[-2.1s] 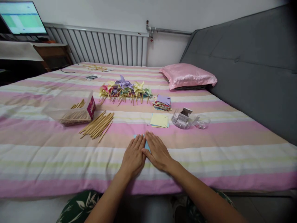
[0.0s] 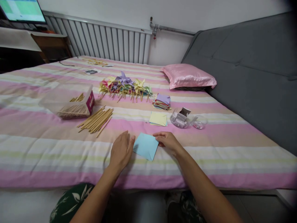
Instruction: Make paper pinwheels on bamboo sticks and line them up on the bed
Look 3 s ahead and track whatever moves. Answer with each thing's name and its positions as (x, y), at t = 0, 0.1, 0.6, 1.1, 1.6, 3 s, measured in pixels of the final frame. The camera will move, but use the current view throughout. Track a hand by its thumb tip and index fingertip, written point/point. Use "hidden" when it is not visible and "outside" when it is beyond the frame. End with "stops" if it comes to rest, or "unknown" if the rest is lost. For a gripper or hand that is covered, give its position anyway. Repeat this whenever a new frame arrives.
left hand: (133, 137)/(128, 131) (134, 137)/(129, 131) (134, 138)/(130, 132) (138, 141)/(132, 131) (149, 152)/(146, 138) (139, 144)/(135, 137)
right hand: (156, 137)/(153, 135) (159, 137)/(157, 134) (153, 148)/(156, 146) unknown

